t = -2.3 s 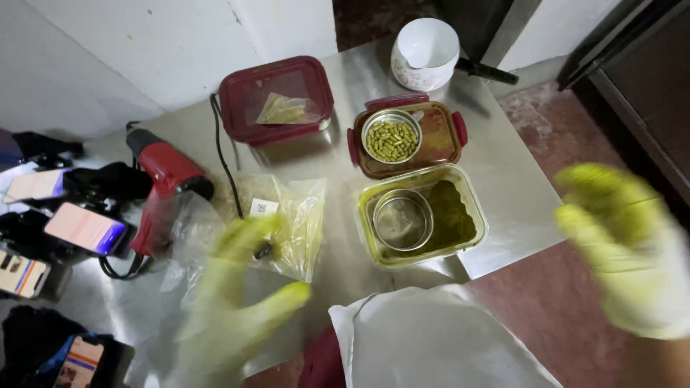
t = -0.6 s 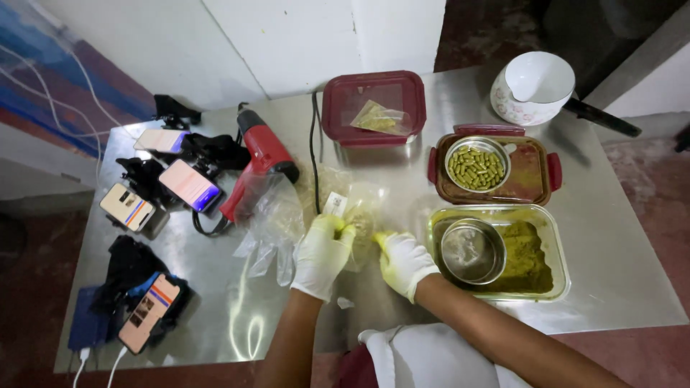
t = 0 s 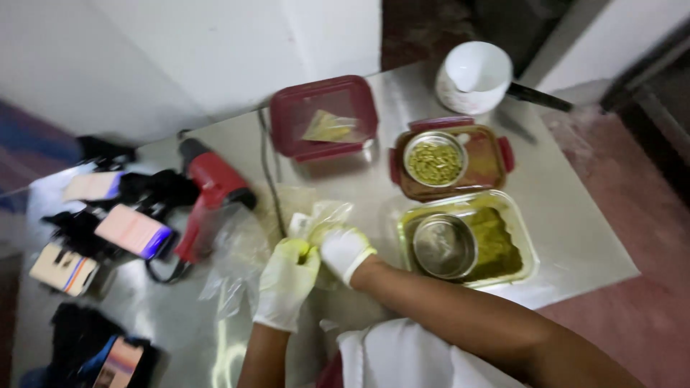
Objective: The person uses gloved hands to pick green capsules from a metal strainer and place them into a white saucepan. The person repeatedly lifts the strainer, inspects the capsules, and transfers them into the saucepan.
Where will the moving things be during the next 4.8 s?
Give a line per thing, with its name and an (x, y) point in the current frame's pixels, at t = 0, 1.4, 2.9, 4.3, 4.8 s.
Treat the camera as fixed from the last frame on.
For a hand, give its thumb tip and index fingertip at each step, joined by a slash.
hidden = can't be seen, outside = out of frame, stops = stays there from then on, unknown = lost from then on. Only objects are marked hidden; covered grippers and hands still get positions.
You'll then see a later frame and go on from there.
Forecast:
white saucepan with black handle: (475, 75) (475, 75) (475, 77) (562, 152) (554, 199)
shallow metal strainer with tab handle: (436, 161) (436, 161) (436, 161) (439, 161) (482, 167)
left hand: (308, 252)/(306, 254) (442, 225)/(438, 217) (415, 181)/(402, 175) (410, 175)/(413, 180) (457, 177)/(460, 176)
right hand: (322, 238)/(326, 240) (511, 248)/(509, 232) (519, 102)/(520, 93) (632, 203)/(620, 175) (618, 252)/(608, 224)

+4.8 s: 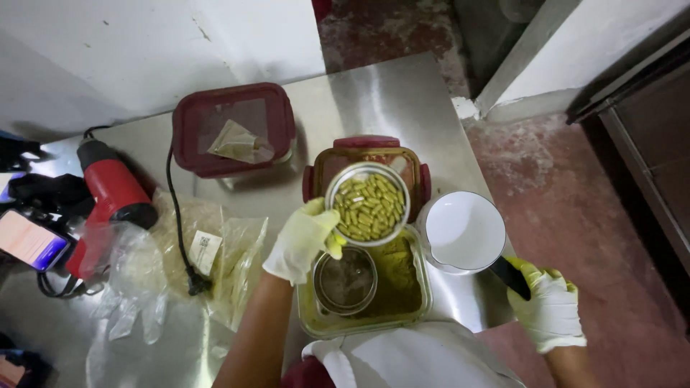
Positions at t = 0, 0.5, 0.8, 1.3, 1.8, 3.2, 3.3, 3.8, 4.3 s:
shallow metal strainer with tab handle: (368, 205) (383, 229) (371, 231) (381, 233) (380, 237) (327, 244) (316, 245) (327, 266) (287, 255)
pair of green capsules: hidden hidden hidden (385, 223) (465, 216) (436, 220) stops
left hand: (337, 215)/(348, 212) (355, 245)/(362, 244) (347, 245)/(349, 239) (354, 248)/(359, 236) (353, 250)/(351, 238) (302, 265)/(293, 246) (292, 265)/(287, 251) (295, 273)/(297, 262) (258, 271)/(254, 255)
right hand: (514, 292)/(510, 262) (407, 248)/(385, 228) (369, 237)/(361, 229) (385, 225)/(384, 220) (464, 221)/(469, 208) (401, 249)/(399, 237) (394, 260)/(392, 247) (379, 270)/(376, 256) (351, 264)/(354, 273)

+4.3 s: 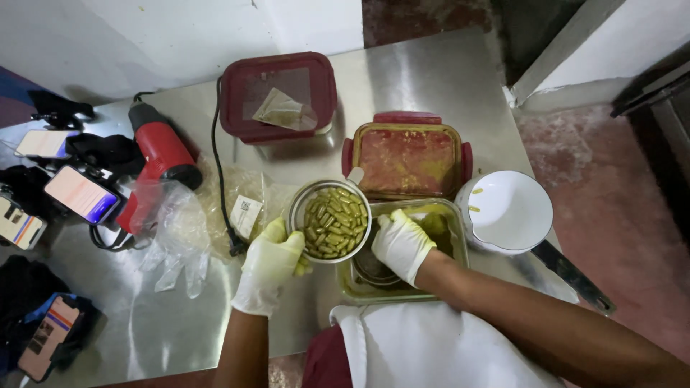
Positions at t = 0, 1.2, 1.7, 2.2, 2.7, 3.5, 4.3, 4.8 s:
shallow metal strainer with tab handle: (330, 220) (366, 218) (396, 236) (380, 150) (391, 161) stops
deep round steel sieve: (381, 259) (382, 259) (393, 260) (403, 250) (409, 253) (389, 249) (395, 245) (393, 230)
left hand: (300, 234)/(294, 220) (341, 234)/(335, 220) (358, 248)/(367, 221) (365, 163)/(356, 148) (396, 231)/(380, 213) (361, 241)/(357, 221) (369, 235)/(367, 218) (368, 227)/(364, 211)
right hand: (387, 237)/(389, 246) (401, 244)/(405, 226) (411, 231)/(418, 223) (427, 246)/(432, 228) (437, 250)/(440, 230) (450, 258)/(437, 217) (453, 252)/(444, 218) (426, 253)/(434, 212)

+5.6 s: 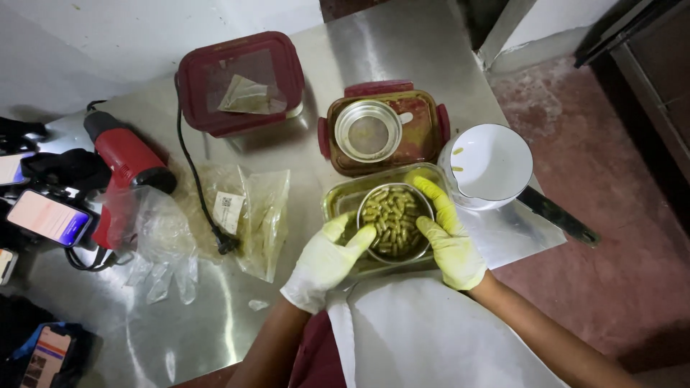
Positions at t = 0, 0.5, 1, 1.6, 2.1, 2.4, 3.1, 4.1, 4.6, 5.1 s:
small bunch of green capsules: hidden hidden hidden hidden hidden hidden (392, 220) (359, 130) stops
left hand: (380, 230)/(364, 213) (376, 223)/(369, 216) (372, 221)/(365, 217) (373, 220)/(364, 217) (379, 221)/(369, 219) (380, 222)/(369, 219) (376, 221)/(367, 216) (370, 221)/(361, 216) stops
right hand: (418, 217)/(420, 175) (385, 234)/(367, 216) (380, 222)/(378, 212) (398, 208)/(376, 195) (380, 236)/(367, 221) (376, 224)/(368, 219) (408, 194)/(377, 201) (380, 120)/(370, 107) (383, 229)/(370, 223) (380, 229)/(371, 231)

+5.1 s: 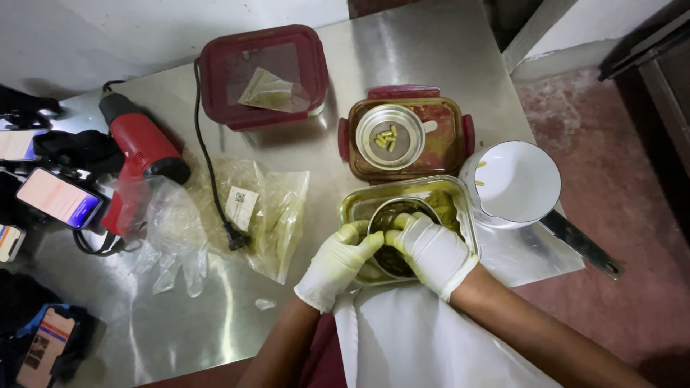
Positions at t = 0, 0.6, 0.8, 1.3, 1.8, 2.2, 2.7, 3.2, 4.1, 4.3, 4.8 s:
right hand: (396, 242)/(386, 242) (404, 241)/(401, 225) (413, 236)/(407, 218) (415, 219)/(397, 213) (401, 241)/(393, 229) (403, 241)/(392, 225) (406, 246)/(390, 225) (408, 236)/(397, 217) (401, 137)/(390, 125) (414, 150)/(405, 142) (399, 259)/(377, 236)

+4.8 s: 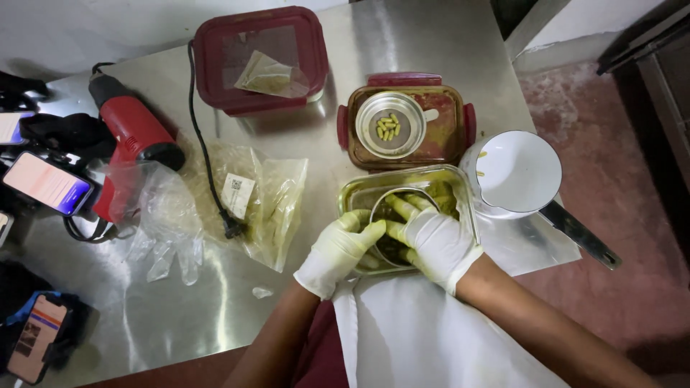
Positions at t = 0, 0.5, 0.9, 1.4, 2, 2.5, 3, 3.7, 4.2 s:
handful of green capsules: hidden (411, 222) (414, 220) (421, 223) (427, 220) (430, 221) stops
right hand: (400, 248)/(379, 225) (399, 220)/(391, 206) (428, 193)/(400, 195) (439, 194)/(405, 202) (437, 198)/(415, 198) (430, 200)/(410, 199) (454, 187)/(399, 189) (448, 193)/(397, 191) (449, 191)/(399, 190)

